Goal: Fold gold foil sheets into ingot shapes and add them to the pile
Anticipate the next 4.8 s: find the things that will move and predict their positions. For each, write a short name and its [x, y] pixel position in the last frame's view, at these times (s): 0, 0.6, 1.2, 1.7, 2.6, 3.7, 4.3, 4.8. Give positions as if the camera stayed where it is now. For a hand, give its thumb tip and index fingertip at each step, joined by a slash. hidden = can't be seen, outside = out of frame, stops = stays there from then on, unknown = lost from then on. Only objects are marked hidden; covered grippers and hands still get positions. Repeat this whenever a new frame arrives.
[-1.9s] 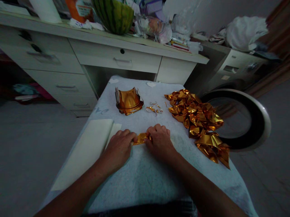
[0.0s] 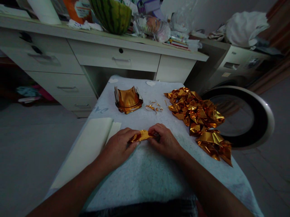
left hand: [137, 141]/[141, 136] [136, 137]/[140, 132] [134, 135]/[139, 131] [135, 134]/[139, 131] [133, 136]/[138, 130] [135, 134]/[142, 130] [137, 136]/[144, 132] [140, 134]/[146, 133]
right hand: [151, 138]/[149, 136] [148, 137]/[147, 135] [152, 137]/[148, 134] [150, 134]/[148, 133] stops

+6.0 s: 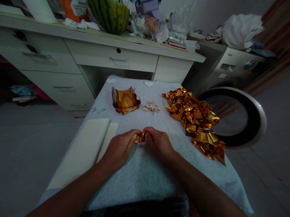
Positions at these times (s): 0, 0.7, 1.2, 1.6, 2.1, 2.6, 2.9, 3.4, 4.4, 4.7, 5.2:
gold foil ingot: [141, 137] [142, 136] [145, 129] [190, 128] [199, 132] [208, 136] stops
white paper sheet: [81, 151] [81, 151] [81, 151] [81, 151] [81, 151] [94, 139] [89, 141] [87, 142] [78, 143] stops
pink smartphone: hidden hidden hidden hidden hidden hidden hidden [102, 132] [93, 138] stops
left hand: [137, 136]/[143, 134] [136, 134]/[141, 133] [139, 138]/[136, 123] [138, 140]/[139, 128] [139, 144]/[142, 139] [105, 151]/[96, 140] [99, 150]/[89, 145] [87, 149]/[88, 152] [75, 151]/[78, 152] stops
right hand: [147, 134]/[142, 132] [151, 135]/[147, 128] [156, 129]/[155, 129] [204, 127]/[202, 125] [205, 136]/[203, 133] [148, 153]/[144, 153] [116, 156]/[109, 158] [107, 144]/[101, 142] [94, 152]/[91, 154] [94, 154]/[92, 156] [96, 148]/[96, 147]

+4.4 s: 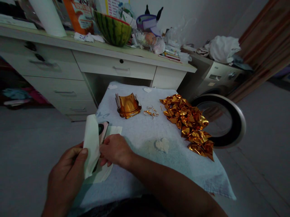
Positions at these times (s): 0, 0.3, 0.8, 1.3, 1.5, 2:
white paper sheet: [91, 145] [91, 144] [91, 144] [99, 142] [92, 148] [92, 148]
pink smartphone: [101, 140] [101, 141] [103, 141] [133, 139] [137, 137] [123, 136]
left hand: [87, 152]/[88, 153] [86, 152]/[87, 153] [86, 152]/[88, 152] [110, 154]/[107, 151] [120, 151]/[119, 146] [123, 138]/[122, 132]
right hand: [102, 153]/[100, 155] [102, 155]/[101, 156] [104, 149]/[105, 148] [140, 141]/[141, 138] [142, 140]/[143, 139] [124, 149]/[124, 146]

